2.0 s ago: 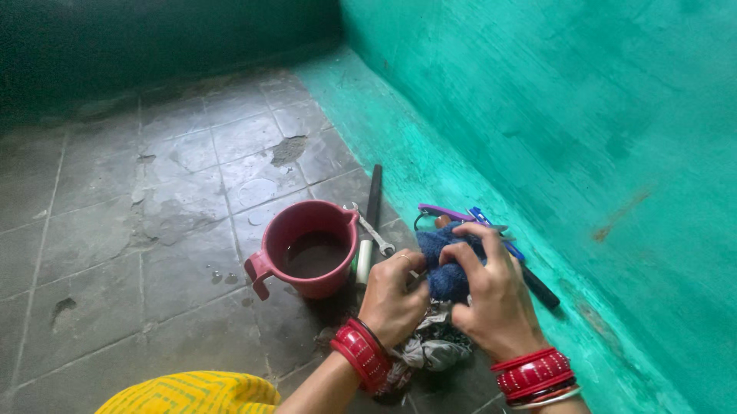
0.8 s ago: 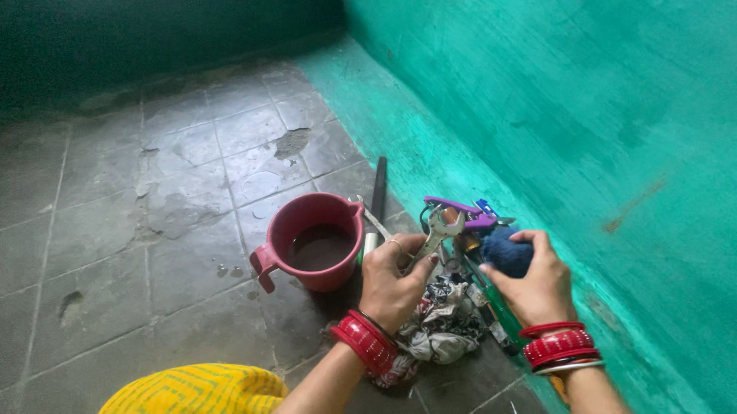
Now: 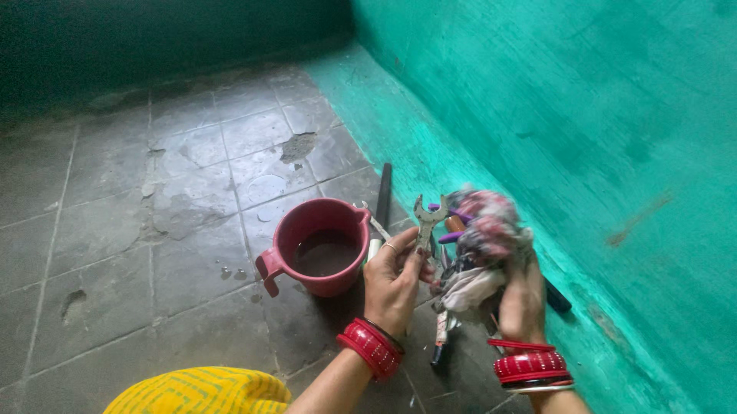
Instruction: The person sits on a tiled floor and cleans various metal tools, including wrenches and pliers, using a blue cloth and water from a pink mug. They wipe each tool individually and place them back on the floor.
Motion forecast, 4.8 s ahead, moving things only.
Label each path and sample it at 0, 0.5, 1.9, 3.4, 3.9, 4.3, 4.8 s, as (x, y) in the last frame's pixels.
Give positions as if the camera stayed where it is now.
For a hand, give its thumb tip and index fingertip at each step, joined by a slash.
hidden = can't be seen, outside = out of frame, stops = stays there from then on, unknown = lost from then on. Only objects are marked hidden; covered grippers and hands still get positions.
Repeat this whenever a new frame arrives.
large open-ended metal wrench: (424, 241) hidden (453, 272) (469, 272) hidden hidden hidden
white, black and pink patterned rag: (484, 247) (519, 259) (509, 255) (528, 254) (467, 254) (465, 255) (477, 269)
left hand: (419, 253)/(419, 230) (483, 297)/(493, 271) (457, 275)/(467, 259) (458, 278)/(463, 266) (454, 268)/(461, 260) (437, 263)/(441, 264) (453, 254)/(457, 243)
right hand: (508, 250)/(492, 241) (524, 258)/(503, 249) (490, 256)/(491, 245) (554, 250)/(549, 246) (458, 258)/(454, 238) (455, 264)/(451, 234) (468, 271)/(456, 229)

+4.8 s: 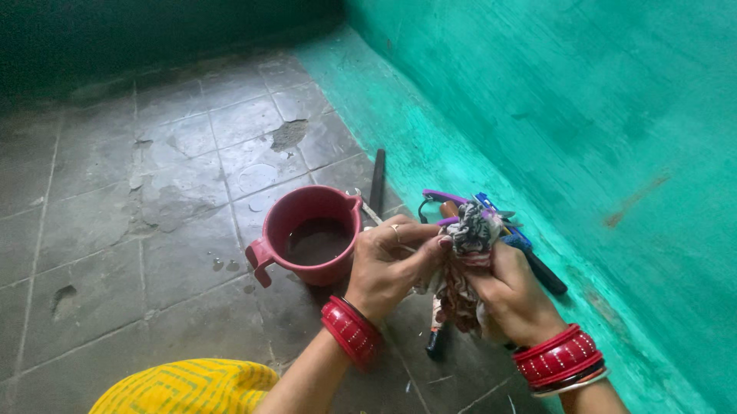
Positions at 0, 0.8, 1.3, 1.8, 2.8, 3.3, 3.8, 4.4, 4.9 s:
large open-ended metal wrench: hidden hidden (428, 246) (432, 239) (460, 216) (452, 219) (439, 258) (426, 300) (420, 272)
white, black and pink patterned rag: (466, 255) (460, 268) (479, 278) (488, 225) (519, 270) (526, 258) (470, 258) (535, 248) (434, 240)
left hand: (444, 240)/(448, 229) (426, 231)/(434, 231) (379, 204)/(388, 209) (410, 229)/(408, 222) (398, 217)/(399, 208) (394, 218)/(391, 207) (422, 245)/(440, 231) (445, 273)/(458, 265) (413, 250)/(427, 243)
right hand: (459, 257)/(447, 215) (459, 266)/(436, 238) (484, 277)/(467, 269) (473, 262)/(477, 242) (541, 205)/(526, 208) (518, 215)/(529, 219) (465, 270)/(471, 258) (569, 203)/(576, 188) (449, 261)/(453, 224)

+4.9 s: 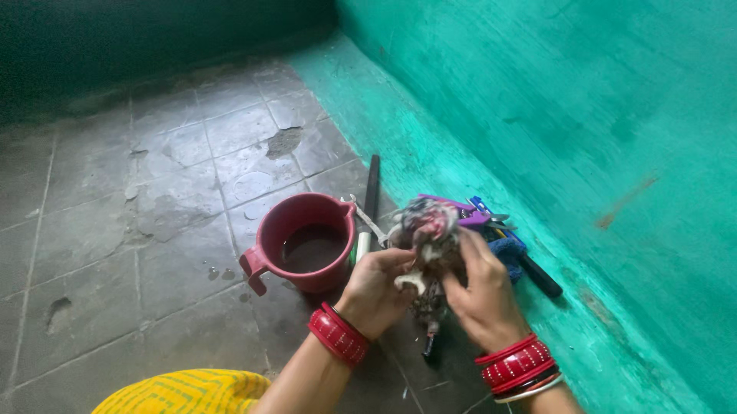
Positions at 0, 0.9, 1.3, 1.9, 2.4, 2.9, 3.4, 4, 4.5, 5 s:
large open-ended metal wrench: (415, 276) (429, 277) (444, 246) (436, 262) (437, 251) (449, 248) (462, 244) (462, 254) (474, 269) (468, 271)
white, black and pink patterned rag: (428, 244) (459, 229) (498, 218) (474, 230) (537, 233) (429, 241) (514, 228) (507, 247) (538, 266) (508, 269)
left hand: (407, 254)/(422, 247) (431, 263)/(446, 254) (430, 270)/(445, 241) (440, 289)/(457, 248) (420, 277)/(428, 238) (400, 264)/(414, 239) (419, 262)/(441, 238) (429, 264)/(446, 248) (441, 279)/(459, 270) (437, 276)/(447, 270)
right hand: (443, 265)/(447, 228) (464, 268)/(436, 229) (506, 247)/(499, 207) (478, 265)/(462, 228) (561, 229)/(568, 200) (443, 288)/(420, 257) (525, 248)/(515, 205) (506, 263)/(510, 212) (561, 246)/(557, 227) (506, 264)/(506, 247)

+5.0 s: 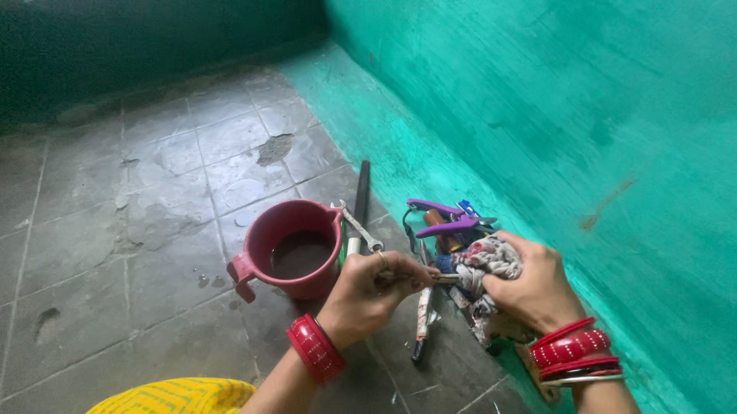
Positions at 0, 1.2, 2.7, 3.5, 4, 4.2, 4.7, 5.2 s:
large open-ended metal wrench: (447, 278) (431, 233) (421, 266) (370, 260) (441, 256) (466, 274) (441, 265) (392, 207)
white, black and pink patterned rag: (488, 276) (472, 248) (435, 287) (439, 304) (490, 272) (523, 267) (515, 274) (512, 257)
left hand: (417, 284)/(427, 278) (417, 269)/(424, 247) (388, 237)/(395, 225) (314, 209)/(327, 203) (390, 235)/(409, 225) (434, 277)/(450, 256) (403, 281)/(424, 251) (351, 241)/(363, 220)
right hand: (486, 271)/(486, 255) (512, 230)/(490, 213) (436, 261)/(424, 228) (419, 308)/(411, 271) (511, 240)/(510, 237) (544, 239)/(541, 237) (546, 240)/(537, 239) (558, 227)/(549, 221)

